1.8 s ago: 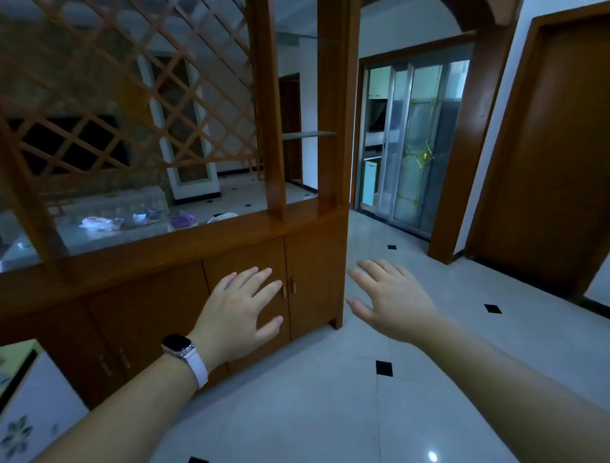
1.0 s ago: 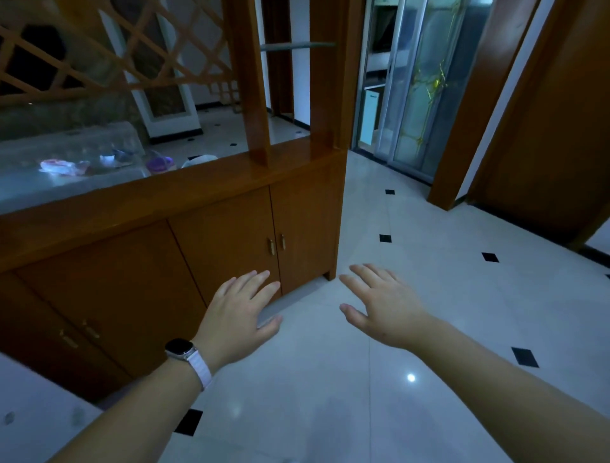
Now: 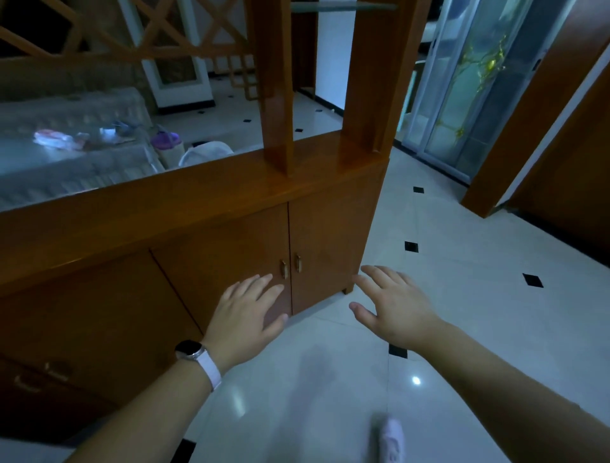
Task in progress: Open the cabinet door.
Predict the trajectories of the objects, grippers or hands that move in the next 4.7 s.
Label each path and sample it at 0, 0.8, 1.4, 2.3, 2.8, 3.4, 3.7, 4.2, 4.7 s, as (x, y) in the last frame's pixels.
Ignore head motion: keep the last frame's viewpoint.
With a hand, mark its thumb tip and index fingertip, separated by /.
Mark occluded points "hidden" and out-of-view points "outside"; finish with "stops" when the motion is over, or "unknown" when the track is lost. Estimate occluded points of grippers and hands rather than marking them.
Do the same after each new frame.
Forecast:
wooden cabinet door: (232, 274) (232, 274) (232, 274) (232, 274) (232, 275) (237, 279) (240, 292) (210, 314) (210, 333)
wooden cabinet door: (330, 243) (330, 243) (330, 243) (330, 243) (339, 235) (341, 236) (343, 235) (354, 246) (371, 239)
left hand: (284, 314)/(280, 287) (339, 266)/(320, 255) (301, 261)/(288, 259) (293, 272)/(281, 272) (291, 267)/(285, 266) (295, 279)/(293, 279) (302, 293)/(296, 294) (305, 326)/(289, 332) (291, 344)/(280, 355)
right hand: (354, 303)/(356, 281) (382, 239)/(368, 229) (346, 224)/(338, 220) (302, 260)/(303, 255) (299, 264)/(298, 264) (306, 269)/(305, 269) (316, 277)/(314, 276) (350, 300)/(352, 298) (366, 300)/(371, 297)

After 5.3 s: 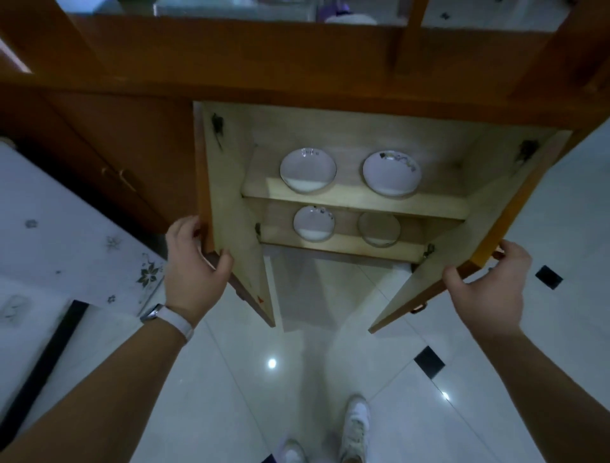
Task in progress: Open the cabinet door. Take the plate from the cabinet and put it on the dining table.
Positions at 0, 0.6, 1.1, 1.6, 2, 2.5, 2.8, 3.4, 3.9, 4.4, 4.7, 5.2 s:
wooden cabinet door: (232, 215) (227, 223) (198, 219) (199, 213) stops
wooden cabinet door: (472, 234) (478, 240) (505, 251) (515, 268) stops
white plate with cartoon cats and 'Life' text: (308, 170) (308, 170) (308, 170) (308, 170) (308, 170) (308, 170) (308, 170) (308, 170) (308, 170) (308, 170) (310, 171) (321, 176)
left hand: (226, 250)/(196, 221) (214, 274)/(214, 244) (208, 259)/(198, 231) (251, 257)/(244, 224) (281, 253)/(271, 229) (274, 198)/(274, 189) (275, 187)/(271, 183) (280, 188)/(279, 183) (287, 178)/(284, 178) (289, 180)/(284, 176) (291, 181)/(288, 175) (299, 186)/(297, 166)
right hand: (447, 265)/(493, 240) (491, 293)/(483, 272) (509, 290)/(518, 266) (524, 284)/(528, 260) (484, 265)/(487, 252) (381, 207)/(388, 198) (335, 183)/(345, 175) (318, 183)/(327, 177) (321, 182)/(330, 173) (324, 178)/(333, 172) (328, 182)/(335, 172) (341, 191)/(350, 175)

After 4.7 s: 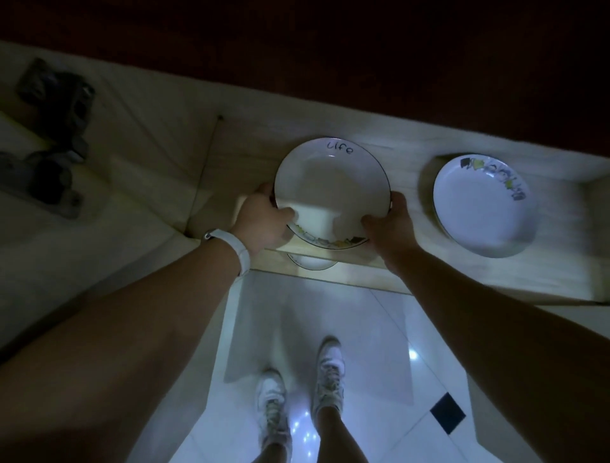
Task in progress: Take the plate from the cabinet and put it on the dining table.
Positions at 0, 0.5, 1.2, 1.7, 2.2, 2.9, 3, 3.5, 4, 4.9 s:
white plate with cartoon cats and 'Life' text: (333, 193) (377, 246) hidden hidden hidden hidden hidden hidden hidden hidden
left hand: (294, 213)/(287, 196) (325, 268)/(321, 212) unknown
right hand: (367, 219)/(379, 197) (420, 285)/(441, 241) unknown

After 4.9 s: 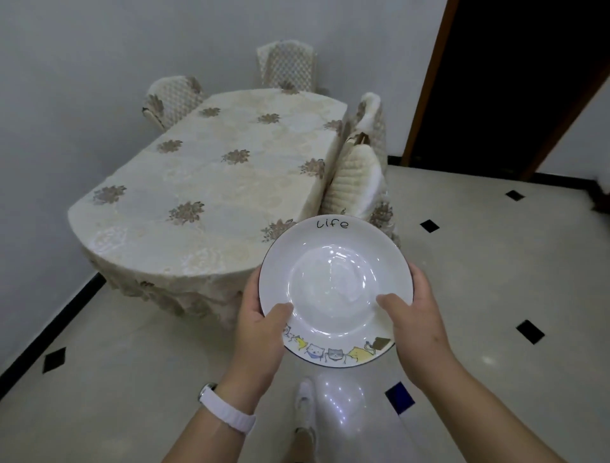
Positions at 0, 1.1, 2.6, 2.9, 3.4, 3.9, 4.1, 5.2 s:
white plate with cartoon cats and 'Life' text: (335, 290) (284, 164) (276, 197) stops
left hand: (290, 308)/(281, 259) (257, 169)/(255, 146) (259, 205)/(250, 201) (257, 201)/(244, 199) (261, 167)/(257, 166) (270, 167)/(271, 161) (279, 177)/(283, 170) (477, 259)/(486, 245)
right hand: (383, 299)/(386, 259) (312, 168)/(313, 145) (295, 187)/(295, 180) (297, 183)/(296, 180) (295, 166)/(292, 164) (299, 160)/(303, 159) (307, 170)/(314, 168) (524, 283)/(540, 278)

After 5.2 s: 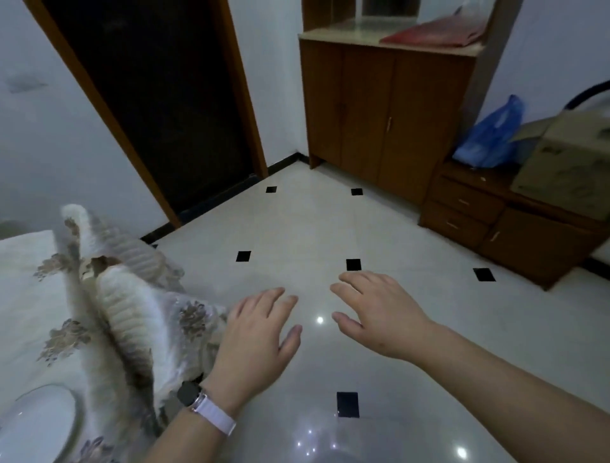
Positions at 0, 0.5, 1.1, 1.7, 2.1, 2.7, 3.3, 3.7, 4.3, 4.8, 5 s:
left hand: (296, 329)/(291, 304) (484, 290)/(478, 267) outside outside outside unknown
right hand: (338, 315)/(340, 293) (536, 311)/(532, 293) outside outside outside unknown

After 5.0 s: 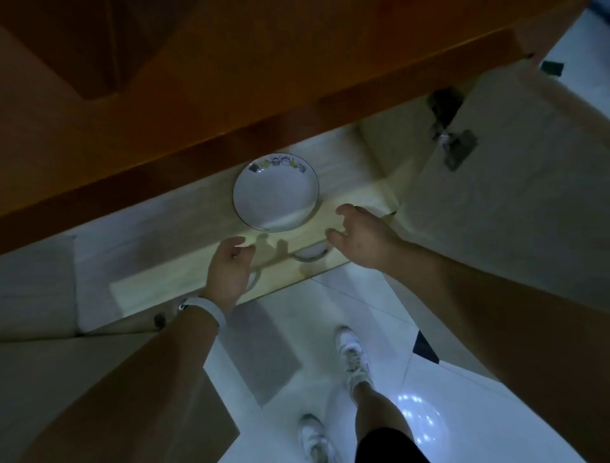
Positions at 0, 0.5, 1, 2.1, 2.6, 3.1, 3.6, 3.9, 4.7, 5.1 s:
white plate with cartoon cats and 'Life' text: (276, 192) (276, 193) (275, 193) (268, 277) (308, 434) hidden hidden hidden hidden hidden
left hand: (252, 248)/(247, 243) (254, 214)/(256, 213) (257, 213)/(242, 194) (223, 299)/(209, 252) outside/(147, 367) unknown
right hand: (327, 231)/(340, 210) (314, 192)/(325, 182) (297, 187)/(307, 175) (313, 296)/(320, 250) outside/(447, 388) unknown

